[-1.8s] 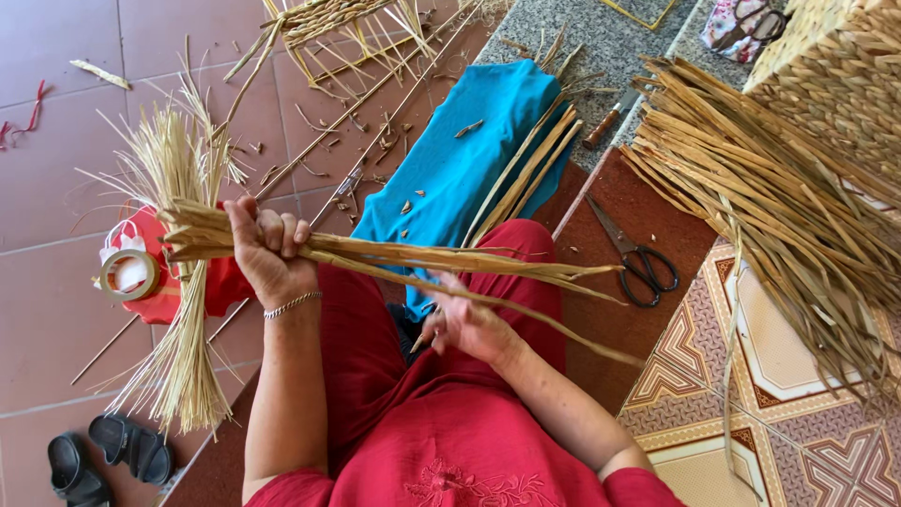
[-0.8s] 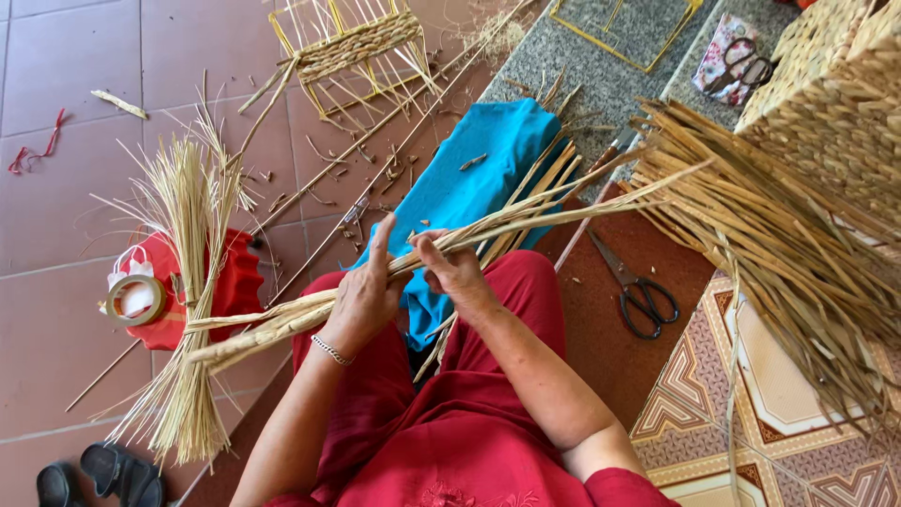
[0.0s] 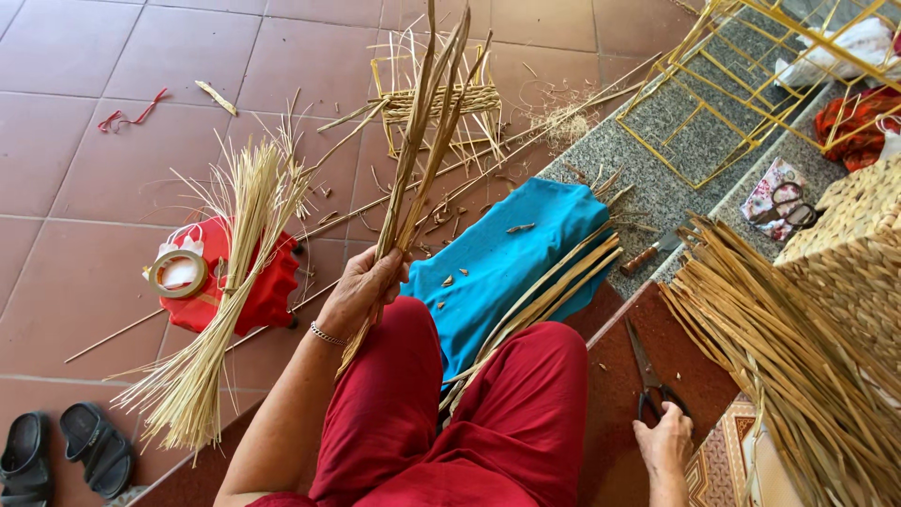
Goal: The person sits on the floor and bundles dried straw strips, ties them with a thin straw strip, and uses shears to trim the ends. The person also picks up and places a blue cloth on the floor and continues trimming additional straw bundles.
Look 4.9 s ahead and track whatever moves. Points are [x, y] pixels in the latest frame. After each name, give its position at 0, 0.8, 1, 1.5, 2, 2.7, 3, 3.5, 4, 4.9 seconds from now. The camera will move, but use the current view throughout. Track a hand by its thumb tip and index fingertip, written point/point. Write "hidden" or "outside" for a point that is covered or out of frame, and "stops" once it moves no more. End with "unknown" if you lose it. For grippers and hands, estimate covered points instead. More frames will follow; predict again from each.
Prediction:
black-handled shears: [650, 383] [654, 389] [665, 391] [469, 336] [430, 310] [495, 222] [510, 236] [492, 248] [511, 233] [518, 234]
thin bundle of dried straw strips: [408, 197] [378, 210] [374, 212] [370, 219] [356, 225] [376, 243] [379, 242] [381, 253] [387, 263] [391, 267]
left hand: [396, 251]/[405, 263] [387, 263]/[389, 261] [383, 260]/[385, 259] [381, 266]/[384, 263] [366, 271]/[370, 268] [368, 285]/[374, 290] [370, 286]/[375, 287] [378, 290]/[383, 286] [378, 293]/[387, 307] [379, 300]/[388, 309]
right hand: [634, 417]/[667, 396] [643, 403]/[680, 392] [650, 375]/[670, 375] [494, 329]/[472, 308] [452, 303]/[440, 300] [515, 217]/[491, 207] [530, 233]/[501, 222] [511, 250]/[487, 243] [529, 231]/[502, 225] [535, 233]/[507, 227]

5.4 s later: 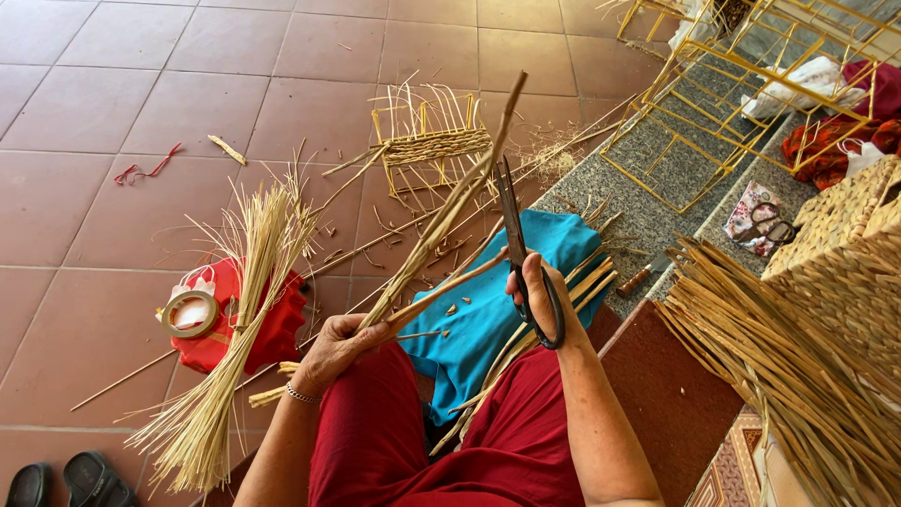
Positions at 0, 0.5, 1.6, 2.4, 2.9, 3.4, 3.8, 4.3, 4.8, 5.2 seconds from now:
black-handled shears: [520, 256] [539, 253] [620, 327] [661, 385] [670, 378] [665, 377] [664, 392] [671, 401] stops
thin bundle of dried straw strips: [396, 293] [397, 296] [385, 176] [527, 253] [541, 285] [573, 278] [578, 285] [605, 274] stops
left hand: [382, 329]/[392, 332] [386, 325]/[394, 335] [365, 229]/[350, 235] [548, 246]/[554, 240] [490, 314]/[487, 315] [531, 334]/[539, 324] [516, 337]/[522, 330] [517, 322]/[526, 319] stops
right hand: [538, 257]/[504, 255] [546, 258]/[515, 256] [586, 326]/[592, 329] [625, 403]/[648, 407] [626, 405]/[654, 407] [622, 419]/[652, 404] [634, 423]/[645, 425] [706, 363]/[735, 330] [743, 365]/[742, 340] [728, 359]/[720, 340]

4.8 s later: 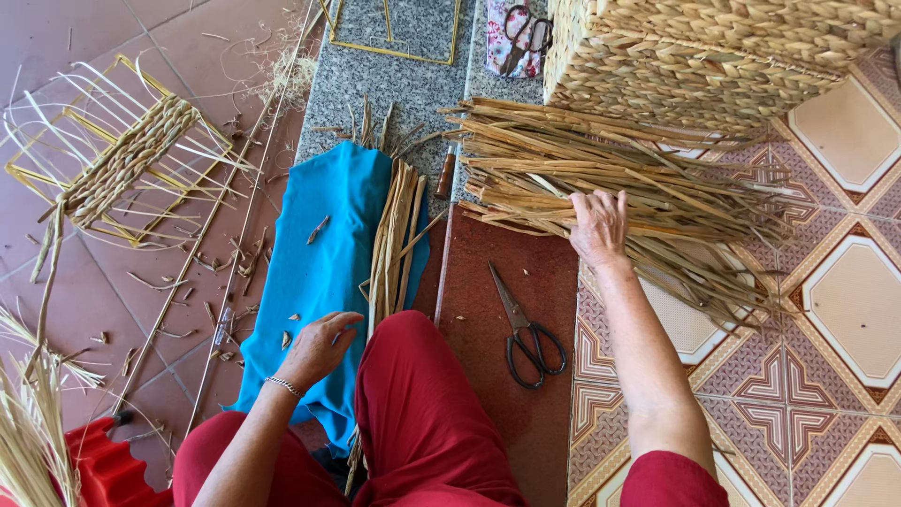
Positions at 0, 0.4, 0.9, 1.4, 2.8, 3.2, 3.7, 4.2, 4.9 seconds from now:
thick bundle of dried straw strips: [598, 225] [596, 225] [575, 237] [569, 235] [491, 303] [450, 339] [456, 356] [463, 365] [403, 370]
left hand: [354, 333]/[361, 318] [357, 331]/[363, 317] [353, 333]/[360, 319] [354, 334]/[360, 321] [410, 333]/[409, 299] [394, 306]/[405, 300] [407, 306]/[416, 298] [433, 310]/[436, 300] [346, 315]/[363, 314]
right hand: [586, 220]/[575, 197] [571, 223]/[556, 211] [539, 233]/[528, 220] [531, 239]/[518, 221] [441, 286]/[434, 280] [484, 270]/[507, 241] [525, 249]/[533, 245] [460, 340]/[471, 341] [582, 272]/[587, 267]

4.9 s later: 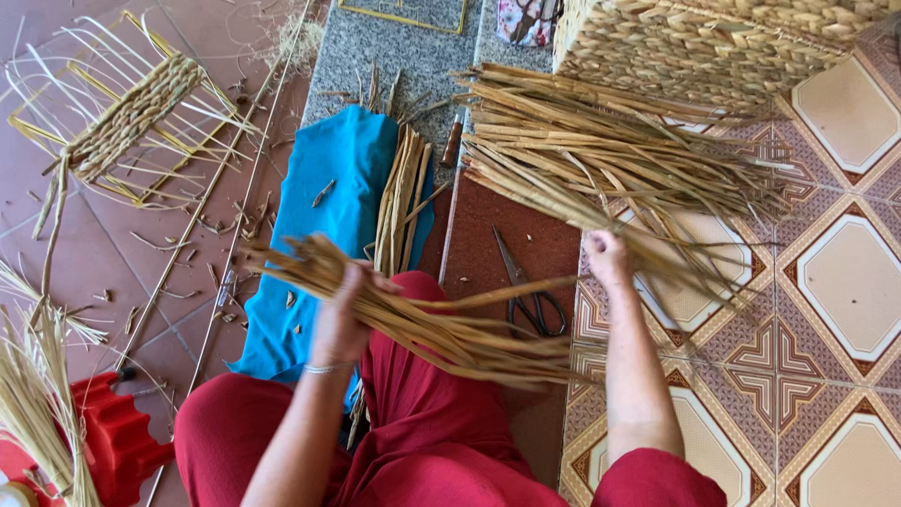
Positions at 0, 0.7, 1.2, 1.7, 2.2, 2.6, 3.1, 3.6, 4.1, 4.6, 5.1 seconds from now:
black-handled shears: [522, 286] [522, 286] [522, 286] [522, 286] [522, 286] [522, 286] [522, 286] [522, 286] [530, 288] [444, 278] [271, 333]
thick bundle of dried straw strips: [408, 324] [226, 319] [295, 291] [295, 303] [249, 337] [270, 343] [285, 345] [286, 352] [307, 360] [312, 381] [300, 388]
left hand: [352, 268]/[368, 269] [125, 310]/[135, 285] outside outside [160, 324]/[184, 293] [173, 320]/[189, 298] [169, 318]/[214, 293] [155, 305]/[181, 298] [208, 295]/[215, 299] [227, 308]/[249, 301] [229, 317]/[257, 313]
right hand: [585, 239]/[590, 234] [356, 336]/[351, 257] [294, 300]/[274, 275] [285, 310]/[263, 288] [238, 377]/[221, 313] [249, 326]/[254, 317] [329, 376]/[318, 330] [532, 321]/[534, 332] [541, 313]/[556, 284] [480, 284]/[448, 267] [305, 338]/[281, 291]

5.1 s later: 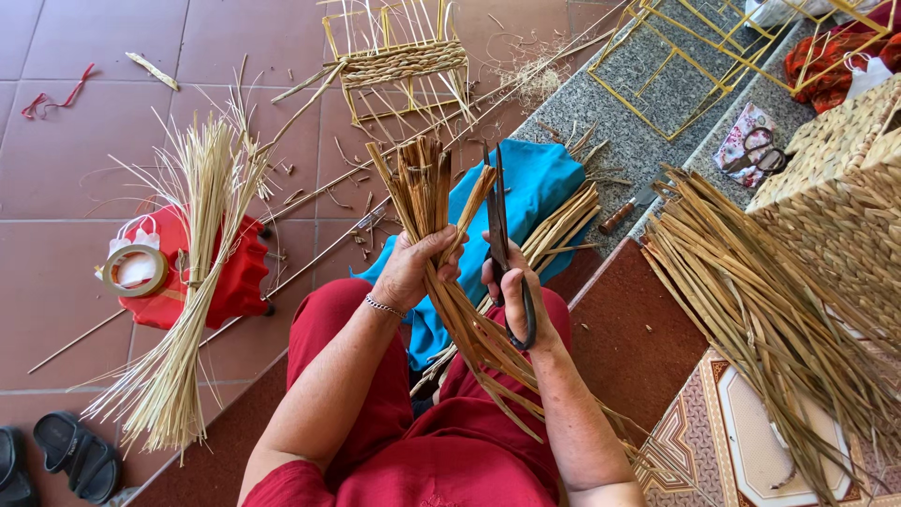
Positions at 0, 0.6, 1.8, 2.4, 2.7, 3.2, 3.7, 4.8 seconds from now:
black-handled shears: [503, 253] [511, 251] [502, 255] [510, 259] [509, 256] [513, 255] [543, 260] [494, 253]
left hand: [450, 228]/[461, 239] [436, 215]/[454, 234] [455, 229]/[455, 240] [459, 232]/[462, 229] [465, 238]/[463, 233] [461, 234]/[459, 230] [445, 225]/[448, 225] [454, 232]/[457, 231]
right hand: [518, 273]/[486, 233] [524, 275]/[494, 247] [506, 264]/[489, 252] [528, 273]/[492, 241] [517, 273]/[494, 239] [527, 261]/[492, 262] [576, 274]/[513, 245] [505, 267]/[494, 286]

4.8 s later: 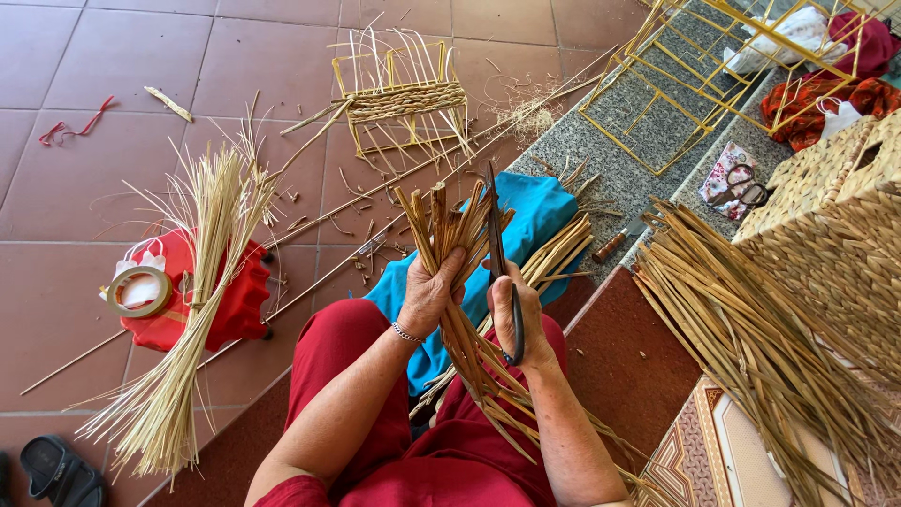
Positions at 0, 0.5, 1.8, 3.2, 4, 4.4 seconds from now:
black-handled shears: [500, 268] [500, 274] [491, 289] [505, 291] [507, 285] [508, 284]
left hand: [457, 252]/[460, 252] [459, 252]/[462, 252] [447, 245]/[452, 238] [447, 241]/[458, 247] [461, 252]/[477, 262] [461, 252]/[477, 263]
right hand: [507, 284]/[496, 304] [511, 294]/[485, 267] [490, 306]/[486, 281] [518, 311]/[488, 286] [498, 300]/[504, 273] [499, 298]/[505, 278]

